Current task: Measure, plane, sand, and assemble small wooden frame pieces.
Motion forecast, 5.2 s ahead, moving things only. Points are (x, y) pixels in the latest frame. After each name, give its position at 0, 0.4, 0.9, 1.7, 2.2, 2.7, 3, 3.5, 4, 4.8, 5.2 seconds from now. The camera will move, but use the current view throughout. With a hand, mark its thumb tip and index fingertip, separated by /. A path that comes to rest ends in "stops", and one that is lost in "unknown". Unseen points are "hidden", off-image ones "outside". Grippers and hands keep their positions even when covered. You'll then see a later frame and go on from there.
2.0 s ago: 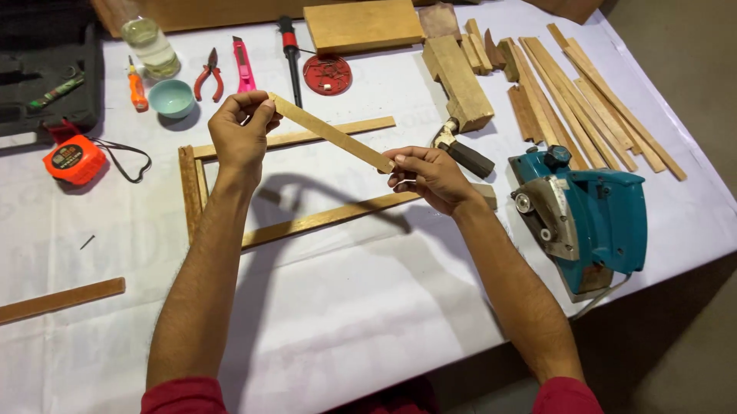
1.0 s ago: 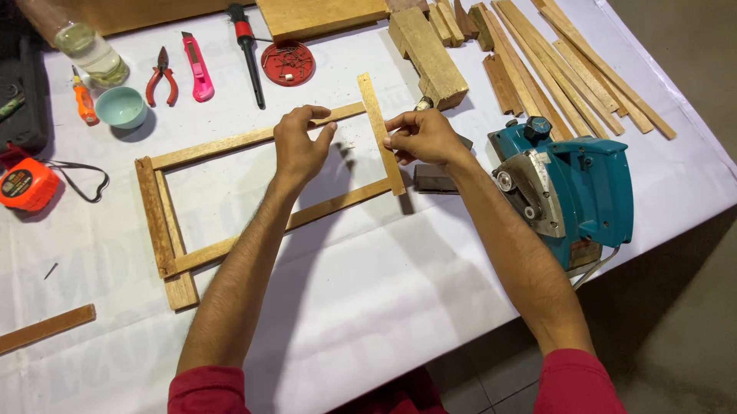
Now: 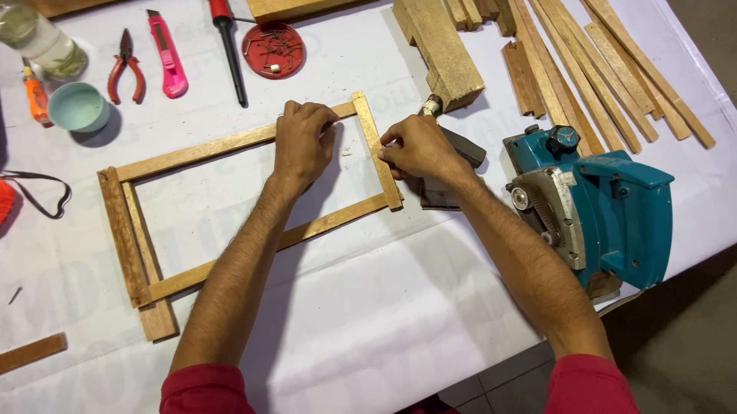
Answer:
short light wooden strip: (377, 151) (347, 173) (347, 173) (347, 173) (347, 173) (310, 168) (315, 172) stops
three-sided wooden frame: (248, 198) (246, 200) (246, 200) (189, 228) (160, 246) (172, 224) (177, 224) (184, 221) (182, 220) (185, 221) (188, 225)
wide flat wooden slat: (143, 255) (143, 255) (143, 255) (93, 297) (78, 291) stops
left hand: (331, 128)/(334, 123) (208, 148)/(198, 134) (121, 244)/(92, 236) (81, 278)/(41, 269) (119, 207)/(63, 196) (266, 146)/(251, 124) (274, 140)/(267, 137) (276, 138)/(267, 143) (274, 138)/(267, 141) (270, 142)/(271, 133) (268, 142)/(268, 132)
right hand: (382, 153)/(386, 146) (295, 139)/(304, 135) (145, 233)/(159, 216) (88, 265)/(87, 249) (141, 211)/(151, 197) (297, 150)/(309, 131) (300, 162)/(313, 136) (306, 165)/(315, 142) (306, 160)/(315, 136) stops

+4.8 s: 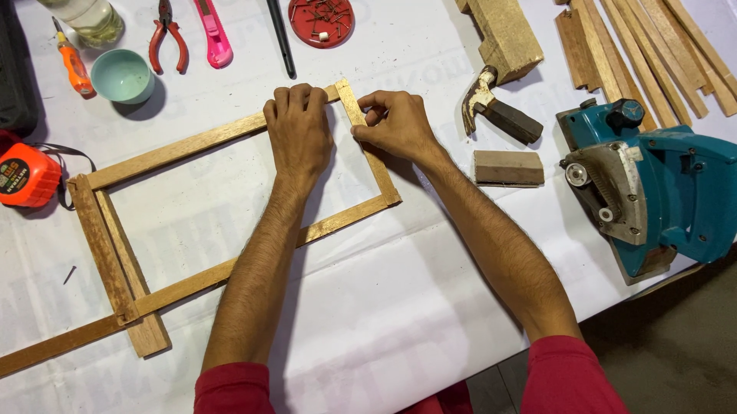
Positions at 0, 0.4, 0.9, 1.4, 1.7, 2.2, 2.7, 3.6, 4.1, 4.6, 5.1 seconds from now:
short light wooden strip: (367, 143) (368, 145) (381, 155) stops
long brown wooden strip: (58, 345) (58, 345) (58, 345) (58, 345) (18, 347) outside (238, 132) (331, 96) (312, 63) (313, 78) (319, 78)
three-sided wooden frame: (228, 195) (230, 200) (240, 210) (240, 210) (240, 210) (240, 210) (240, 210) (240, 210) (240, 210) (240, 210) (238, 203)
left hand: (320, 111)/(321, 101) (319, 111)/(319, 100) (197, 138)/(178, 119) (36, 371)/(1, 351) outside/(31, 397) outside (157, 199)/(139, 191) (316, 142)/(286, 125) (299, 79)/(284, 61) (299, 91)/(282, 80) (312, 118)/(291, 107)
right hand: (357, 131)/(363, 106) (355, 131)/(363, 109) (293, 117)/(306, 97) (48, 312)/(43, 277) (67, 392)/(45, 354) (12, 315)/outside (387, 105)/(379, 124) (508, 103)/(515, 92) (408, 60)/(402, 40) (391, 58)/(381, 38) (382, 70)/(369, 58)

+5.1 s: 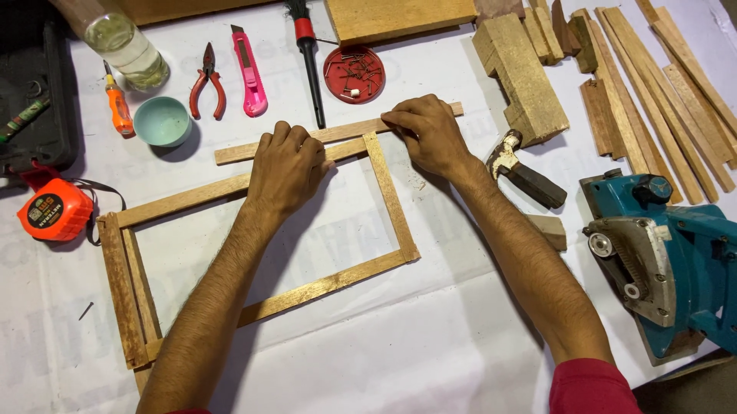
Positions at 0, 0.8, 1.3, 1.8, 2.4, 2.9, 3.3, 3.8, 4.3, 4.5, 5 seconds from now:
long brown wooden strip: (340, 132) (333, 148) stops
orange tape measure: (55, 212) (55, 212) (55, 212) (55, 212) (55, 212) (55, 212) (41, 198) outside (142, 221) (244, 215) (372, 209)
three-sided wooden frame: (259, 241) (257, 236) (251, 232) (243, 242) stops
left hand: (331, 167)/(313, 157) (353, 151)/(349, 141) (352, 154)/(348, 140) (397, 188)/(392, 171) (292, 263)/(274, 258) (34, 249)/(8, 243) (67, 226)/(10, 199) (18, 232)/outside (187, 255)/(47, 207) (281, 254)/(176, 194) (403, 253)/(374, 193)
right hand: (396, 128)/(385, 118) (374, 151)/(377, 133) (383, 141)/(379, 124) (493, 176)/(491, 159) (373, 258)/(367, 230) (115, 244)/(111, 220) (92, 217)/(91, 195) (107, 184)/(106, 159) (155, 280)/(136, 196) (251, 280)/(235, 162) (409, 239)/(389, 153)

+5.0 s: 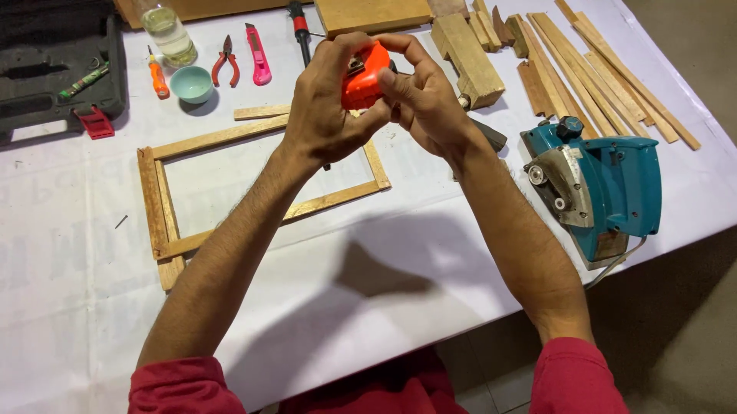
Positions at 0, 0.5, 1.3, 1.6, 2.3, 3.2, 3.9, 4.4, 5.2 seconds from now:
orange tape measure: (366, 77) (316, 67) (202, 111) (201, 120) (201, 120) (91, 159) (84, 182) (62, 203) (62, 203)
left hand: (385, 96)/(367, 42) (339, 63)/(325, 64) (216, 95)/(202, 110) (210, 106)/(196, 114) (211, 106)/(198, 115) (91, 171)/(33, 140) (94, 180)/(40, 158) (189, 80)/(164, 69) (304, 70)/(301, 55)
right hand: (387, 74)/(377, 43) (372, 42)/(375, 62) (358, 77)/(365, 86) (360, 79)/(366, 86) (361, 75)/(367, 85) (82, 144)/(82, 140) (116, 172)/(115, 163) (263, 112)/(266, 106) (346, 58)/(348, 55)

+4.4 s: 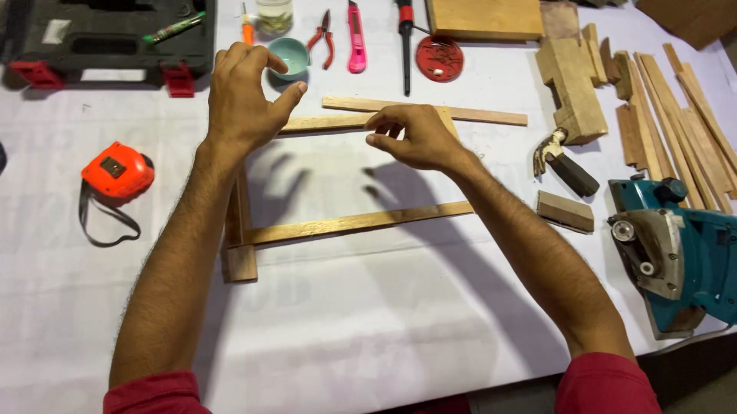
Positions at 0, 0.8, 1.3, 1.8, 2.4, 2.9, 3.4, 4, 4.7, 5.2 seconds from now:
small white chalk piece: (438, 71) (444, 82) (397, 98) (355, 119) (360, 129) (430, 142) (490, 101) (439, 81) stops
left hand: (302, 90)/(279, 72) (404, 89)/(403, 71) (354, 110)/(349, 94) (336, 130)/(329, 124) (337, 131)/(328, 123) (349, 127)/(343, 112) (464, 96)/(459, 83) (462, 86)/(456, 74) (339, 89)/(327, 73) (253, 136)/(241, 123)
right hand: (369, 138)/(370, 130) (445, 81)/(448, 78) (401, 96)/(402, 94) (357, 120)/(359, 115) (362, 131)/(362, 126) (432, 143)/(434, 140) (498, 100)/(497, 95) (480, 75)/(480, 63) (407, 88)/(402, 74) (307, 165)/(306, 145)

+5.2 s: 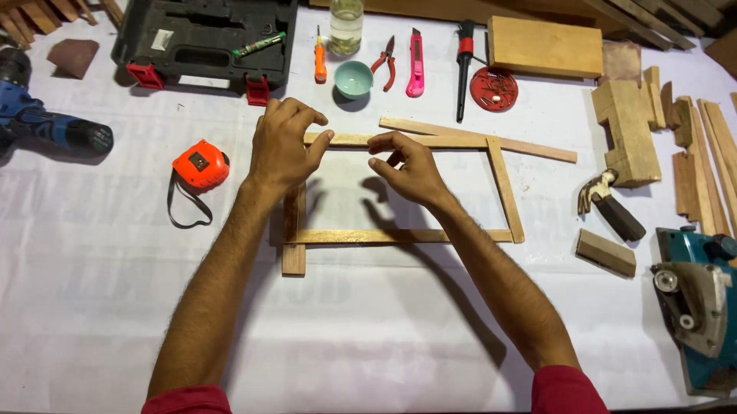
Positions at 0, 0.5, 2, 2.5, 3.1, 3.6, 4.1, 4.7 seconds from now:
black and red brush: (464, 69) (464, 69) (493, 91) (430, 117) (483, 128) (483, 128) (393, 124) (466, 134)
left hand: (330, 133)/(321, 122) (410, 115)/(406, 106) (461, 134)/(464, 107) (385, 177)/(370, 131) (450, 185)/(446, 132) (453, 189)/(450, 130) (373, 190)/(350, 130) (449, 186)/(442, 126)
right hand: (372, 162)/(372, 145) (425, 146)/(430, 132) (583, 92)/(564, 105) (412, 115)/(398, 116) (468, 116)/(458, 124) (480, 117)/(463, 121) (378, 118)/(366, 122) (466, 121)/(451, 127)

